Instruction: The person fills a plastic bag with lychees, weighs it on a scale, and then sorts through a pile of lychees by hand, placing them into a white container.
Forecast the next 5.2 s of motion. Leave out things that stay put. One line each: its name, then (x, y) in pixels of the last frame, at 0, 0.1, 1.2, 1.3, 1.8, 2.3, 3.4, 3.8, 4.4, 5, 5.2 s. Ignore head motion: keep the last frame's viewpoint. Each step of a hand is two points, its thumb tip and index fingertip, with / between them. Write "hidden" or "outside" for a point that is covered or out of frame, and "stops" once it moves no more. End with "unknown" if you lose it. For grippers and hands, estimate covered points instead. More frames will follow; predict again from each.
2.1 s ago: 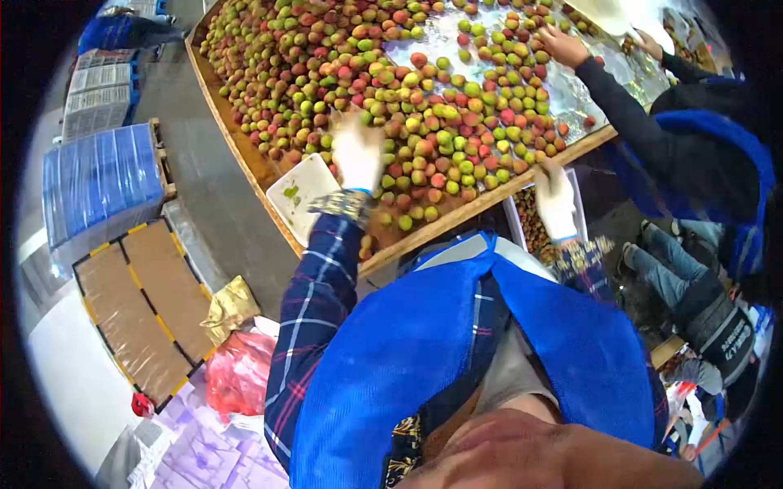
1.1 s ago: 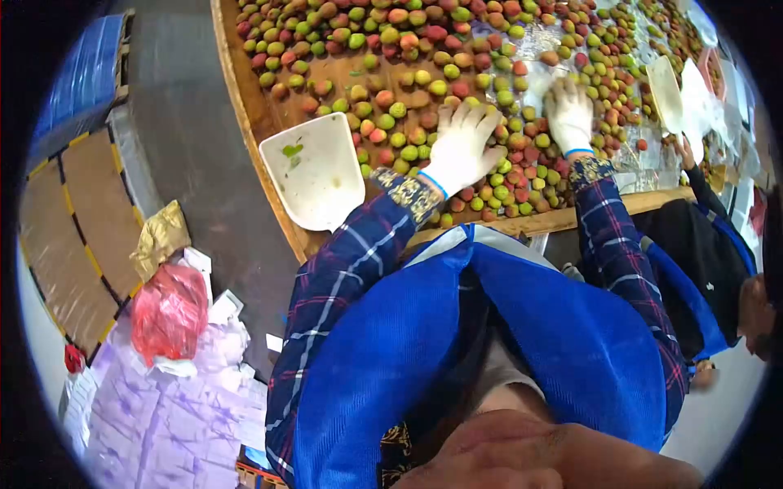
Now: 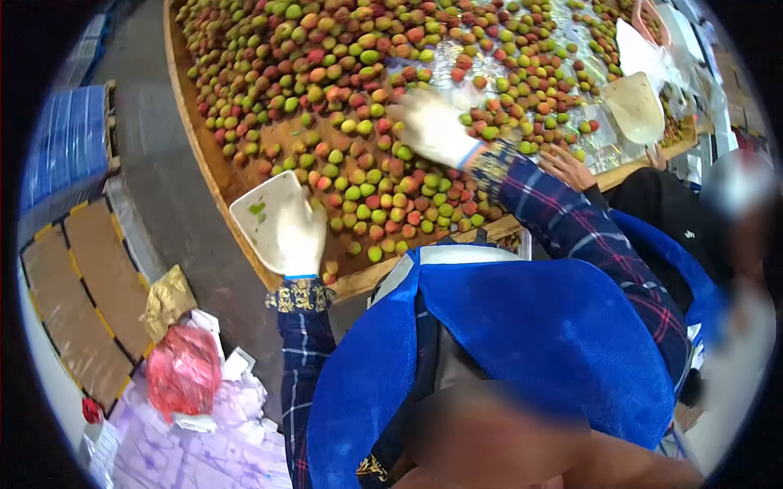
left hand: (318, 206)/(303, 192) (311, 175)/(291, 158) (449, 170)/(450, 148) (433, 154)/(426, 134) (428, 190)/(434, 187) (459, 193)/(457, 168) (428, 161)/(427, 146) (437, 170)/(431, 157) (376, 82)/(377, 67) (432, 160)/(438, 152) (400, 116)/(405, 109)
right hand: (405, 127)/(394, 111) (371, 127)/(360, 107) (435, 97)/(439, 84) (438, 114)/(439, 99) (437, 191)/(430, 182) (480, 147)/(473, 143) (434, 152)/(430, 144) (442, 161)/(438, 153) (462, 150)/(456, 151) (457, 152)/(452, 154) (459, 158)/(453, 158)

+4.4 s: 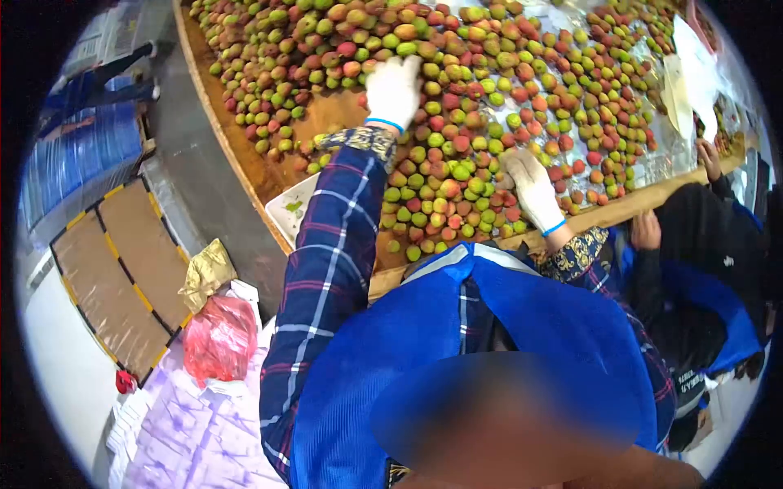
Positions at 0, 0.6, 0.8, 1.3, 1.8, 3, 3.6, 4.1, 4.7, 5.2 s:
left hand: (416, 78)/(417, 61) (477, 171)/(483, 162) (443, 120)/(448, 114) (437, 116)/(434, 117) (369, 88)/(370, 82) (470, 211)/(492, 191) (475, 202)/(484, 185) (464, 193)/(468, 171) (473, 259)/(473, 241) (482, 275)/(482, 260)
right hand: (510, 163)/(503, 162) (504, 166)/(498, 164) (506, 172)/(499, 168) (501, 179)/(496, 174) (506, 184)/(500, 179) (475, 201)/(459, 197) (475, 198)/(469, 190) (504, 241)/(497, 236) (530, 289)/(530, 290) (540, 233)/(544, 226)

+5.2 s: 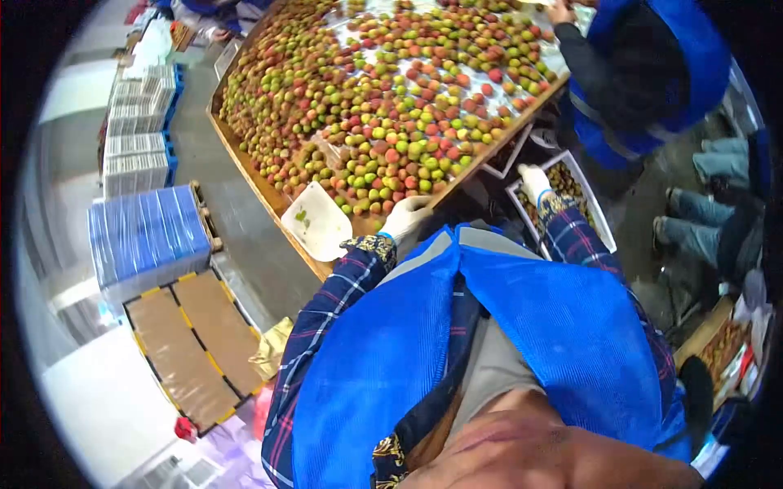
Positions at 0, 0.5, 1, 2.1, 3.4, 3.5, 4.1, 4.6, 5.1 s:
red-green lychee: hidden hidden hidden hidden (272, 142) (271, 139) (312, 122) (410, 146) hidden
left hand: (434, 211)/(437, 203) (377, 172)/(378, 163) (358, 165)/(359, 160) (392, 157)/(387, 141) (267, 148)/(272, 143) (260, 147)/(271, 135) (294, 122)/(322, 112) (407, 146)/(416, 147) (472, 183)/(474, 182)
right hand: (518, 180)/(519, 173) (441, 171)/(452, 178) (314, 85)/(314, 80) (378, 117)/(385, 118) (336, 120)/(336, 118) (330, 119)/(331, 116) (348, 125)/(350, 122) (412, 160)/(408, 133) (537, 199)/(534, 192)

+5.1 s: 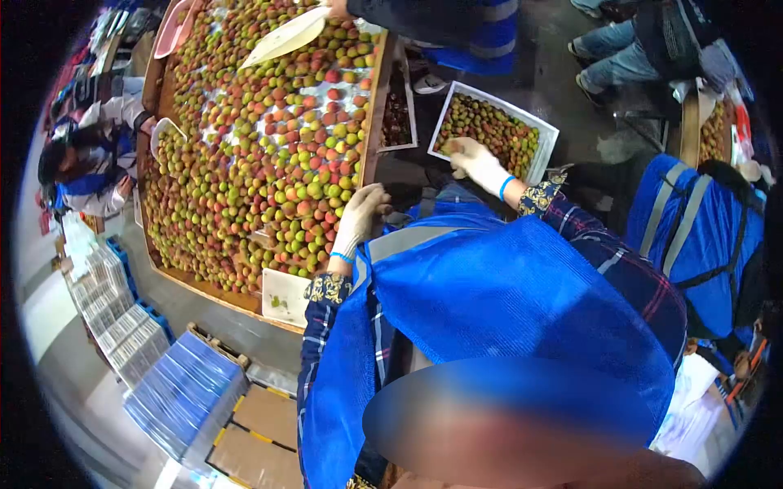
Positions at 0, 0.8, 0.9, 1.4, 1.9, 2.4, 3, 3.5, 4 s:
left hand: (377, 190)/(382, 185) (296, 244)/(302, 239) (290, 243)/(296, 237) (278, 233)/(287, 229) (215, 241)/(214, 245) (213, 231)/(201, 237) (254, 178)/(241, 172) (264, 221)/(250, 221) (300, 149)/(286, 134)
right hand: (452, 158)/(447, 153) (403, 184)/(405, 179) (361, 179)/(371, 177) (401, 162)/(404, 156) (279, 179)/(287, 176) (212, 224)/(201, 216) (244, 152)/(229, 151) (246, 156)/(236, 148) (291, 95)/(269, 92)

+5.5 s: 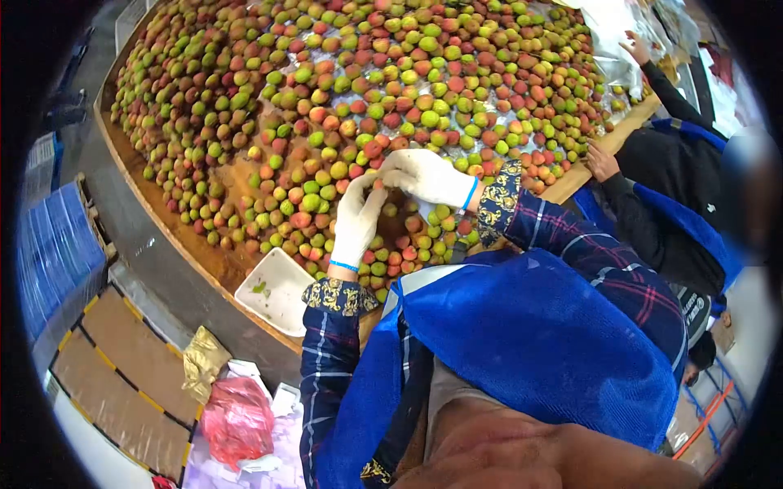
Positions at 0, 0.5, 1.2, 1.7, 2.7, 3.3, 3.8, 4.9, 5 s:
reddish-yellow lychee: (378, 185) (384, 175) (387, 169) hidden hidden hidden hidden hidden hidden
left hand: (381, 188)/(379, 177) (388, 181)/(381, 169) (389, 174)/(381, 162) (374, 164)/(354, 147) (294, 170)/(325, 150) (415, 188)/(414, 200) (435, 226)/(424, 221) (262, 172)/(254, 168) (211, 177)/(198, 176)
right hand: (388, 179)/(384, 176) (396, 168)/(391, 167) (397, 165)/(396, 166) (418, 132)/(416, 128) (392, 161)/(374, 158) (420, 184)/(411, 181) (488, 229)/(491, 230) (325, 124)/(311, 100) (270, 127)/(251, 107)

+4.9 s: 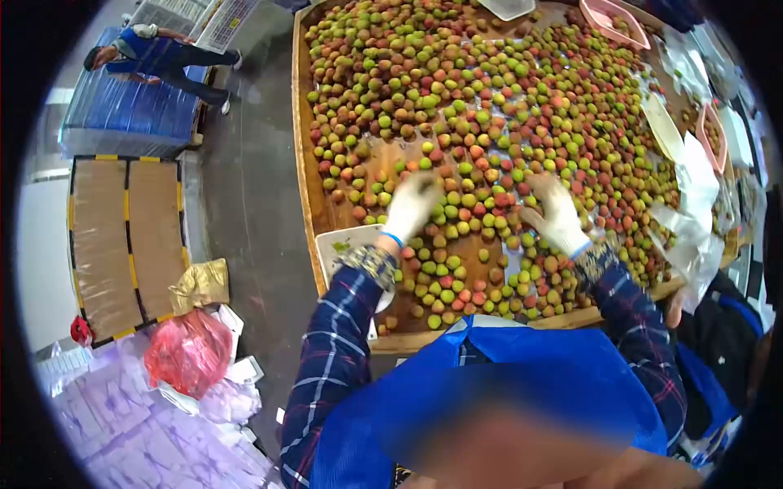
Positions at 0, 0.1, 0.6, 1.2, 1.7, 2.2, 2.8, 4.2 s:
left hand: (441, 190)/(434, 178) (391, 146)/(378, 132) (373, 100)/(350, 90) (487, 220)/(476, 181) (498, 304)/(508, 277) (493, 297)/(493, 268) (445, 316)/(437, 298) (461, 309)/(450, 292)
right hand: (526, 209)/(532, 179) (485, 166)/(483, 133) (380, 64)/(392, 50) (521, 168)/(515, 138) (589, 171)/(603, 150) (495, 212)/(495, 189) (493, 172)/(486, 158) (457, 289)/(455, 286)

